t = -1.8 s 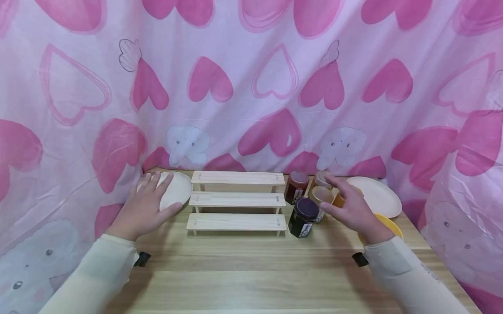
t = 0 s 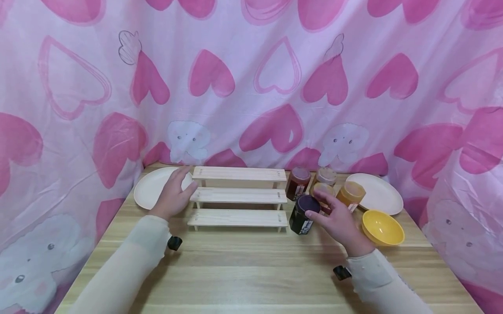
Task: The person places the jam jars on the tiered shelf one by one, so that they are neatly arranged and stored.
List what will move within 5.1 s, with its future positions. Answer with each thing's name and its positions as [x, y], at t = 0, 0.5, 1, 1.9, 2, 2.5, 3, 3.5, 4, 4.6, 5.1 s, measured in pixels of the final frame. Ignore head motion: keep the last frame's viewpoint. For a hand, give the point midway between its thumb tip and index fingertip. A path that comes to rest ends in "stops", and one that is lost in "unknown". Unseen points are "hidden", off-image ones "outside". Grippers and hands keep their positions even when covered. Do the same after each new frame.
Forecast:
dark purple jam jar: [304, 215] [304, 215] [304, 215] [304, 215] [304, 215] [304, 216] [303, 217] [303, 219] [306, 214] [293, 197] [277, 187]
left hand: [193, 173] [198, 167] stops
right hand: [312, 202] [311, 202] [309, 204] [309, 204] [309, 204] [309, 205] [307, 208] [306, 210] [306, 204] [294, 187] [276, 176]

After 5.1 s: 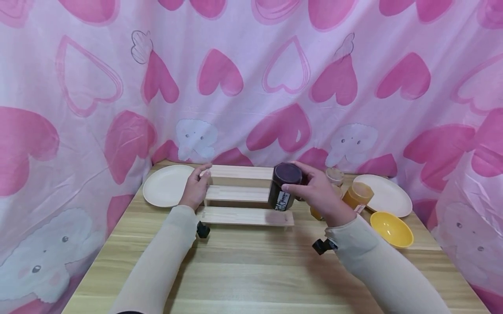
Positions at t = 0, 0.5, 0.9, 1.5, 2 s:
dark purple jam jar: [284, 187] [271, 177] [258, 171] [243, 162] [230, 154]
right hand: [283, 176] [269, 165] [255, 160] [238, 150] [227, 140]

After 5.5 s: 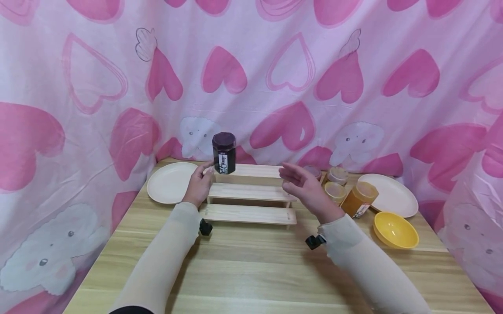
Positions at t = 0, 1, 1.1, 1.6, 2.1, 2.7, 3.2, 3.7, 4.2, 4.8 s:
yellow jam jar: [332, 194] [332, 194] [332, 194] [332, 194] [332, 194] [328, 201] [328, 200] [327, 201] [325, 195] [311, 183]
right hand: [283, 175] [342, 181] [346, 181] [349, 184] [341, 186] [338, 189] [335, 191] [336, 190] [332, 181] [316, 168]

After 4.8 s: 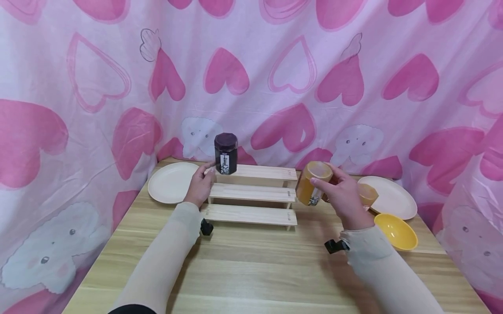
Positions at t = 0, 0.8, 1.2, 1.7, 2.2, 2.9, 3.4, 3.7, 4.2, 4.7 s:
yellow jam jar: [313, 184] [293, 168] [286, 164] [280, 159] stops
right hand: [317, 169] [295, 154] [287, 149] [280, 145] [278, 144] [279, 143] [300, 144] [323, 147] [361, 152] [379, 164]

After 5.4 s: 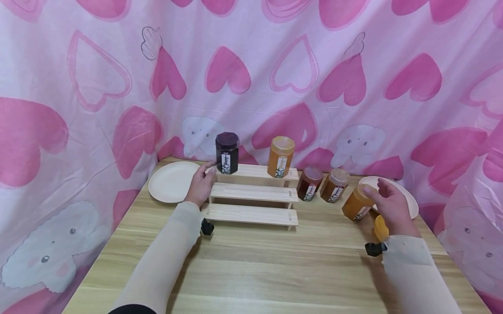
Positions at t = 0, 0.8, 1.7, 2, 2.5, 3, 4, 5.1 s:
orange-yellow jam jar: [360, 202] [361, 202] [354, 200] [347, 194] [326, 193] [303, 189] [264, 185] [255, 179]
right hand: [376, 183] [366, 195] [361, 188] [355, 183] [332, 180] [305, 175] [262, 172] [254, 169]

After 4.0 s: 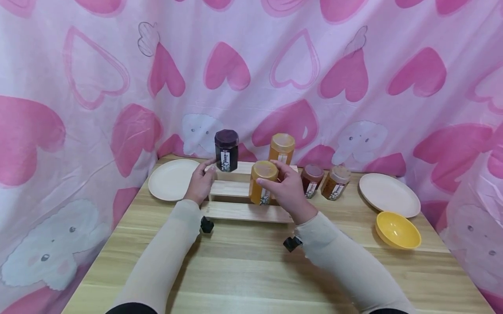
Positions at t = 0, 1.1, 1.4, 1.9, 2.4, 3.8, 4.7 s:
orange-yellow jam jar: [263, 183] [254, 177] stops
right hand: [262, 170] [253, 167] [253, 167] [258, 169] [297, 169] [346, 167] [343, 173]

